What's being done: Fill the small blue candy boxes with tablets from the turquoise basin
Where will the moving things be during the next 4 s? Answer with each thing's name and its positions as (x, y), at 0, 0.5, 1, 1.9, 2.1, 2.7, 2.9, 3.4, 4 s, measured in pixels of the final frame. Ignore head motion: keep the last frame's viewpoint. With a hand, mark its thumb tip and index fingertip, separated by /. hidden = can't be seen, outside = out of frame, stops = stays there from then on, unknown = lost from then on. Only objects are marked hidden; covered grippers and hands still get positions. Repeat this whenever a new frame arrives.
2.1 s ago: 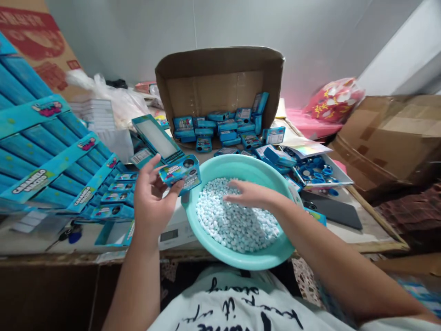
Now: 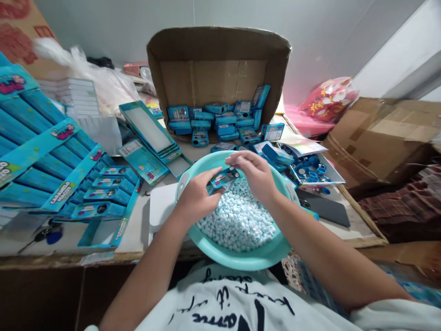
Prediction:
small blue candy box: (223, 179) (219, 185) (154, 180) (158, 194) (158, 194) (132, 202) (137, 208) stops
left hand: (223, 190)/(223, 168) (226, 193)/(226, 171) (162, 185)/(143, 160) (103, 205)/(92, 191) (117, 202)/(107, 186) (132, 214)/(115, 205) (144, 222)/(119, 212) (185, 247)/(180, 231) (187, 250)/(183, 233)
right hand: (237, 157)/(231, 160) (227, 177)/(224, 164) (219, 211)/(216, 199) (220, 200)/(222, 207) (220, 198)/(221, 203) (219, 202)/(218, 197) (220, 203)/(218, 199) (222, 204)/(220, 201) (222, 207)/(222, 204)

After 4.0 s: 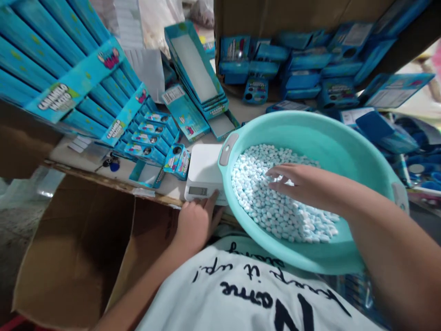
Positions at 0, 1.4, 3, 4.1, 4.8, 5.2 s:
small blue candy box: (178, 160) (170, 149) (204, 151) (225, 148) (239, 140) (232, 147)
left hand: (217, 212)/(216, 195) (176, 164)/(133, 137) (182, 157)/(188, 157) (214, 162)/(238, 146) (224, 156)/(250, 132) (219, 162)/(238, 140)
right hand: (269, 184)/(266, 180) (276, 178)/(272, 172) (274, 191)/(269, 191) (286, 173)/(272, 167) (292, 173)/(277, 168) (297, 171)/(280, 166)

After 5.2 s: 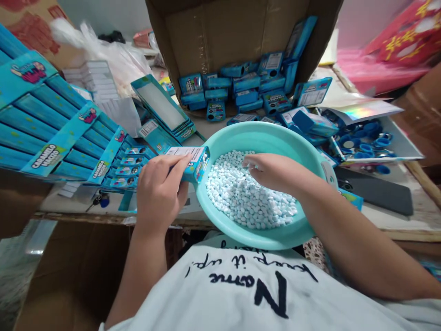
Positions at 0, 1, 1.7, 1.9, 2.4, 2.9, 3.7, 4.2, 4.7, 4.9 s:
small blue candy box: (190, 163) (174, 170) (173, 171) (173, 171) (173, 171) (156, 154) (231, 160) (231, 164) (236, 166) (235, 162)
left hand: (184, 176)/(194, 156) (178, 176)/(167, 158) (130, 174)/(150, 163) (132, 173)/(150, 163) (154, 180)/(152, 168) (175, 156)/(156, 143) (235, 170)/(232, 152) (236, 170)/(233, 152) (243, 172)/(239, 154) (240, 170)/(237, 152)

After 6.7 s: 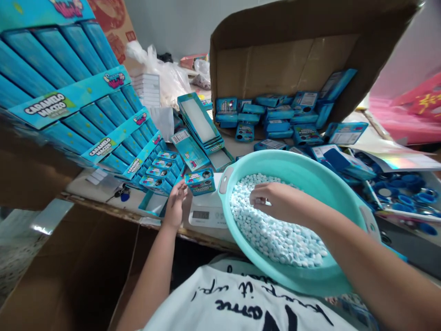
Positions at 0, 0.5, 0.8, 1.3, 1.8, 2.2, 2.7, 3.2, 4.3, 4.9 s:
small blue candy box: (200, 181) (200, 181) (200, 182) (235, 181) (236, 180) (230, 184) (202, 181) (203, 180) (205, 178) (219, 177)
right hand: (257, 204)/(255, 211) (257, 202)/(256, 207) (258, 201)/(255, 206) (260, 205)/(253, 207) (263, 213)/(256, 205) (261, 213)/(255, 205) (262, 217)/(254, 205) (265, 228)/(254, 212) stops

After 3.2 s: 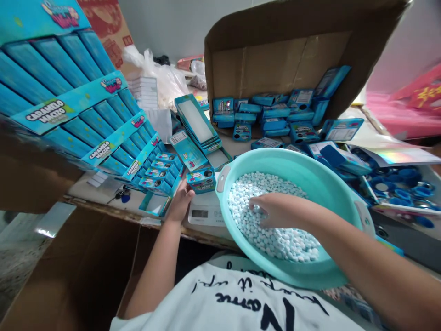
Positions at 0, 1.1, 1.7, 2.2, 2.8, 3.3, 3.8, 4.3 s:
small blue candy box: (201, 180) (203, 178) (216, 176) (213, 177) (202, 174) (200, 178) stops
left hand: (193, 188)/(197, 176) (201, 188)/(195, 177) (209, 192)/(222, 181) (207, 193)/(220, 184) (200, 187)/(193, 174) (180, 185)/(180, 171) (173, 179)/(181, 173) (208, 185)/(197, 168)
right hand: (263, 225)/(252, 210) (262, 224)/(256, 215) (262, 222)/(256, 214) (263, 222)/(257, 215) (263, 221)/(257, 214) (263, 222)/(257, 215) (263, 221)/(260, 217) (264, 222)/(257, 214)

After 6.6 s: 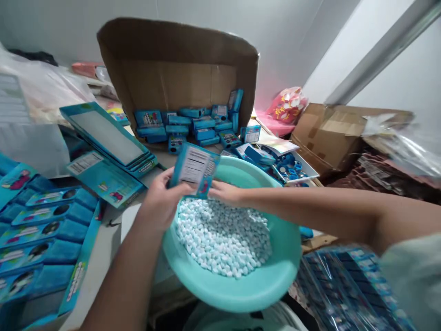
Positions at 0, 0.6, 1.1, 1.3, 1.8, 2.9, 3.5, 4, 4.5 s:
small blue candy box: (195, 170) (193, 176) (193, 178) (197, 176) (210, 194) (210, 197) (210, 198) (208, 200) (204, 198)
handful of white and blue tablets: hidden hidden (198, 242) (217, 227) (211, 171) (212, 179) (208, 182) hidden hidden
left hand: (197, 183)/(196, 167) (205, 185)/(201, 172) (212, 186)/(196, 165) (213, 191)/(199, 164) (214, 208)/(212, 199) (216, 211)/(210, 196) (216, 213)/(213, 192) (217, 220)/(208, 197) (213, 213)/(211, 189)
right hand: (202, 190)/(197, 185) (224, 284)/(195, 240) (209, 259)/(192, 240) (221, 246)/(209, 234) (193, 156)/(205, 147) (198, 154)/(207, 157) (197, 157)/(211, 160) unknown

